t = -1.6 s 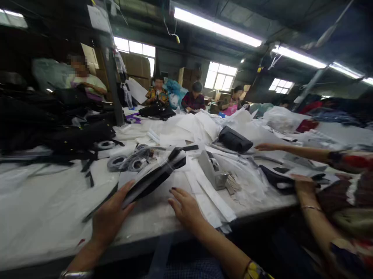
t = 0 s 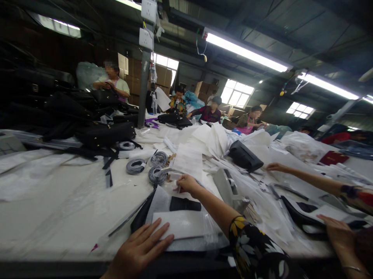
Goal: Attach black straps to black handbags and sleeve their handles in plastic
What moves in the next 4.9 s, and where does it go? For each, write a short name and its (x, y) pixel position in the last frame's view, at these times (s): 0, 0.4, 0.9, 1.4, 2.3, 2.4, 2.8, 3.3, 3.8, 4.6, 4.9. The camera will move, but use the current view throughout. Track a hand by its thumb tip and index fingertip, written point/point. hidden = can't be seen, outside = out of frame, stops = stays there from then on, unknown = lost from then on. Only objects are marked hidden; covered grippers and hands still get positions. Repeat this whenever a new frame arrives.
black handbag in white wrapping: (178, 219) (183, 224) (185, 223) (189, 224) (189, 226) (189, 227) (190, 226) (192, 226) (194, 226) (192, 225) (194, 229)
clear plastic strip: hidden hidden hidden (167, 188) (170, 239) (170, 240) (168, 246) (169, 242) (172, 233) (166, 242) outside
left hand: (155, 245)/(172, 238) (162, 251)/(179, 243) (166, 249)/(183, 242) (166, 248)/(185, 240) (156, 250)/(167, 237) (155, 249)/(167, 234) (163, 250)/(172, 233) (163, 253)/(170, 238) (159, 256)/(171, 245) (161, 258)/(170, 245) (159, 257)/(175, 244)
right hand: (175, 183)/(177, 183) (173, 174)/(174, 169) (174, 175)/(173, 170) (168, 191)/(169, 186) outside outside (172, 249)/(173, 231) (167, 257)/(169, 234) (177, 266)/(169, 254) outside outside

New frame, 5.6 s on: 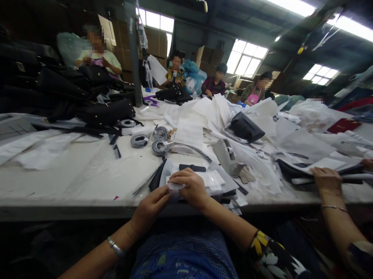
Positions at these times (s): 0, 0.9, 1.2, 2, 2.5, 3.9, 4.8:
black handbag in white wrapping: (194, 182) (188, 181) (191, 181) (189, 183) (189, 184) (183, 179) (178, 171)
clear plastic strip: (174, 190) (175, 178) (175, 178) (175, 178) (175, 178) hidden hidden
left hand: (166, 201)/(174, 193) (173, 202)/(177, 188) (174, 204)/(177, 189) unknown
right hand: (177, 185)/(168, 183) (185, 164)/(185, 158) (233, 152)/(232, 154) (247, 164)/(246, 169) (247, 169)/(246, 169) (173, 169)/(175, 166) (170, 173)/(174, 165)

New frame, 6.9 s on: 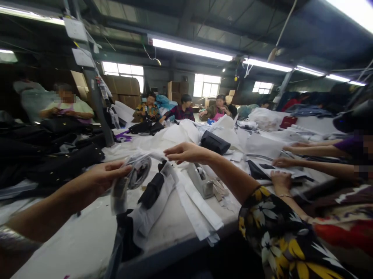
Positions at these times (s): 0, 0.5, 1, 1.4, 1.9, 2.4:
black handbag in white wrapping: (146, 209) (146, 208) (146, 207) (140, 212) (138, 224) (138, 220)
small brown strip: hidden (215, 184) (214, 174) (201, 163) (150, 174) (133, 165)
right hand: (168, 158)/(165, 156) (218, 186)/(219, 186) (219, 176)/(217, 178) (206, 171)/(203, 171) (147, 182)/(144, 182) (140, 168)/(138, 177)

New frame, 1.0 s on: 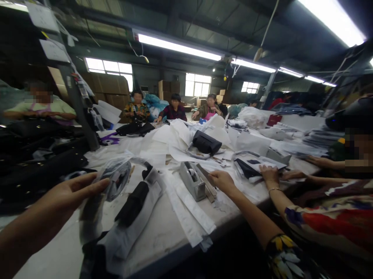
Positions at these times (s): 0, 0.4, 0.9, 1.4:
black handbag in white wrapping: (128, 221) (120, 230) (113, 247) (116, 241)
coiled strap in plastic: (117, 178) (116, 179) (125, 179) (117, 179)
small brown strip: (205, 174) (191, 165) (131, 184) (109, 175)
left hand: (112, 179)/(110, 175) (110, 181)/(115, 177) (119, 191)/(129, 182) (118, 183)/(105, 164)
right hand: (210, 177)/(208, 178) (195, 174)/(193, 173) (127, 194)/(125, 193) (117, 179)/(116, 188)

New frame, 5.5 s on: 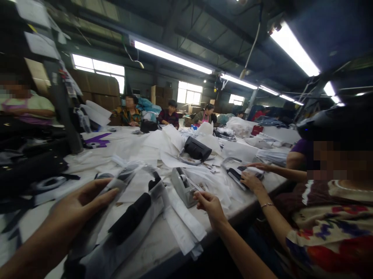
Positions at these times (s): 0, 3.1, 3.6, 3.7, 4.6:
black handbag in white wrapping: (125, 229) (135, 206) (102, 228) stops
brown hang tag with string: hidden (114, 164) (108, 154) (113, 155) (129, 191)
left hand: (119, 187)/(115, 183) (115, 159)/(112, 162) (112, 125)/(114, 132) (114, 124)/(117, 129) (119, 196)/(129, 181)
right hand: (196, 192)/(195, 195) (146, 189)/(137, 198) (111, 147)/(117, 133) (107, 146)/(112, 134) (141, 190)/(139, 189)

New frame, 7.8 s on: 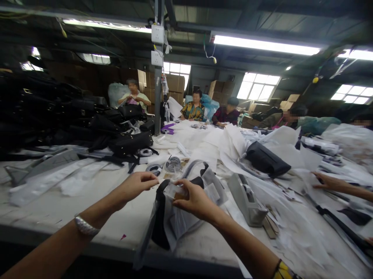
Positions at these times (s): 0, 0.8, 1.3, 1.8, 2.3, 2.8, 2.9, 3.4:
brown hang tag with string: (177, 195) (170, 181) (169, 175) (162, 171) (151, 173) (146, 176) (145, 177) (147, 180)
left hand: (160, 182)/(160, 185) (155, 178)/(157, 182) (159, 179)/(163, 174) (150, 173)/(151, 170) (143, 173)/(145, 173) (145, 177)/(146, 173) (144, 178)/(146, 175) (142, 182)/(147, 180)
right hand: (176, 204)/(175, 184) (165, 183)/(167, 181) (167, 175)/(162, 175) (160, 170)/(160, 169) (152, 171)/(149, 171) (146, 177)/(142, 176) (144, 178)/(142, 178) (143, 172)/(145, 179)

